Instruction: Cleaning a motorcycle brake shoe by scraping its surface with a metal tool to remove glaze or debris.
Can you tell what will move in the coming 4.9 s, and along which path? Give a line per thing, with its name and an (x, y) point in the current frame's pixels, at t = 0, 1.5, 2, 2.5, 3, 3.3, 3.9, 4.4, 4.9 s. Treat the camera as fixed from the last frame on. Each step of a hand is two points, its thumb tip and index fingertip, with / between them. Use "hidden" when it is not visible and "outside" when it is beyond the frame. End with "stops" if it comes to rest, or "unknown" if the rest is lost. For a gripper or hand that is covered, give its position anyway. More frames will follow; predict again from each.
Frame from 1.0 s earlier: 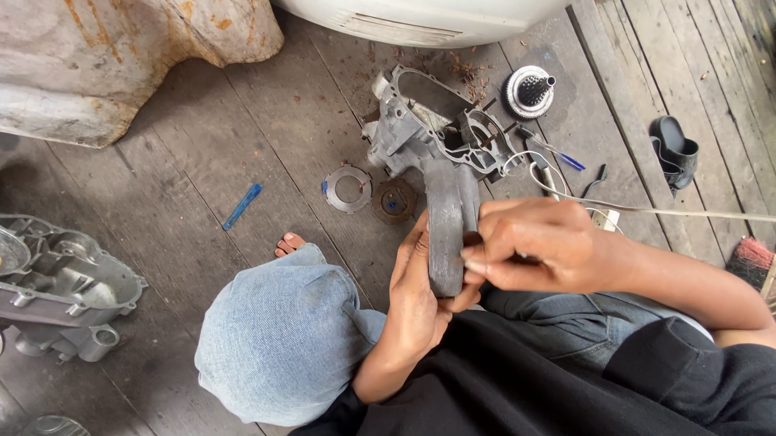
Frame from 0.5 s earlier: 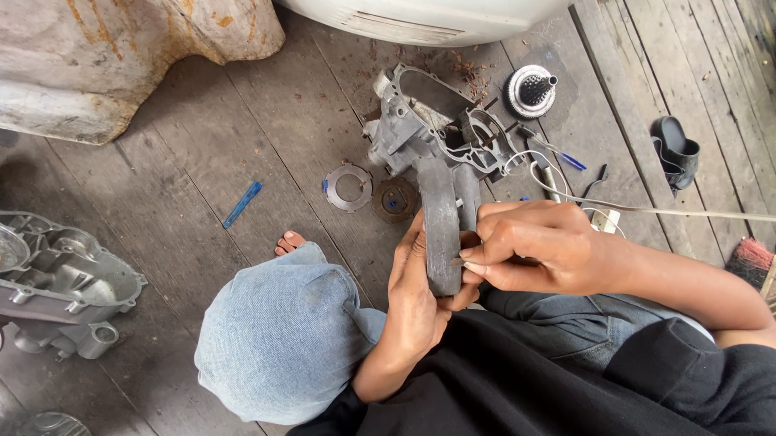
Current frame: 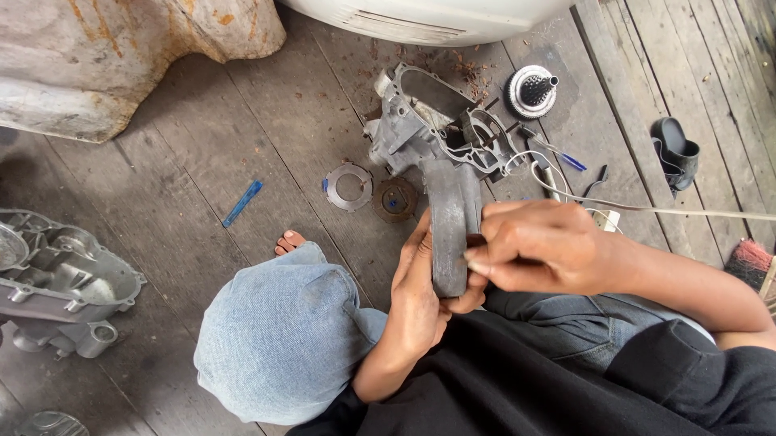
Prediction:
small metal scraper blade: (467, 257) (462, 269) (469, 263) (472, 253) (471, 254) (469, 264) (466, 267) (468, 267) (464, 272)
left hand: (435, 214)/(467, 235) (429, 209)/(461, 228) (433, 210)/(464, 228) (436, 215)/(468, 237) (433, 217)/(466, 231) (434, 220)/(467, 231) (427, 217)/(464, 226) (431, 217)/(463, 231) (431, 223)/(462, 218)

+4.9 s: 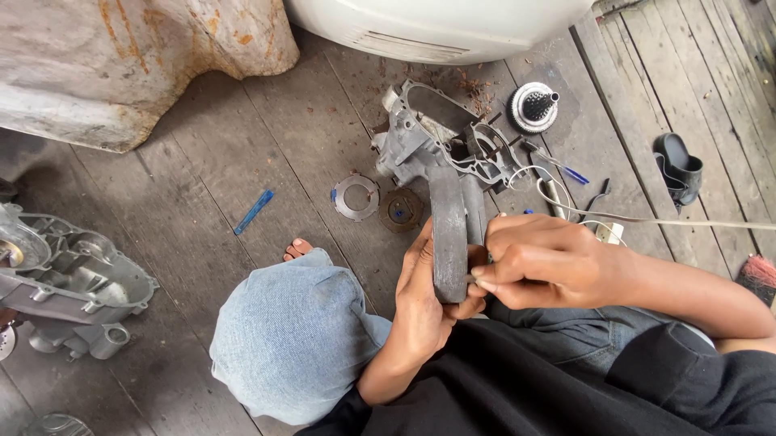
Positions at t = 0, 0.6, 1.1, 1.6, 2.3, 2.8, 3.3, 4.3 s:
left hand: (438, 232)/(468, 228) (432, 229)/(461, 235) (438, 230)/(474, 234) (434, 227)/(468, 246) (431, 221)/(465, 241) (434, 218)/(467, 236) (427, 217)/(460, 239) (434, 234)/(469, 223)
right hand: (482, 275)/(501, 285) (476, 271)/(491, 281) (479, 270)/(486, 280) (480, 277)/(490, 289) (477, 274)/(490, 289) (481, 273)/(489, 285) (475, 272)/(479, 282) (470, 276)/(493, 279)

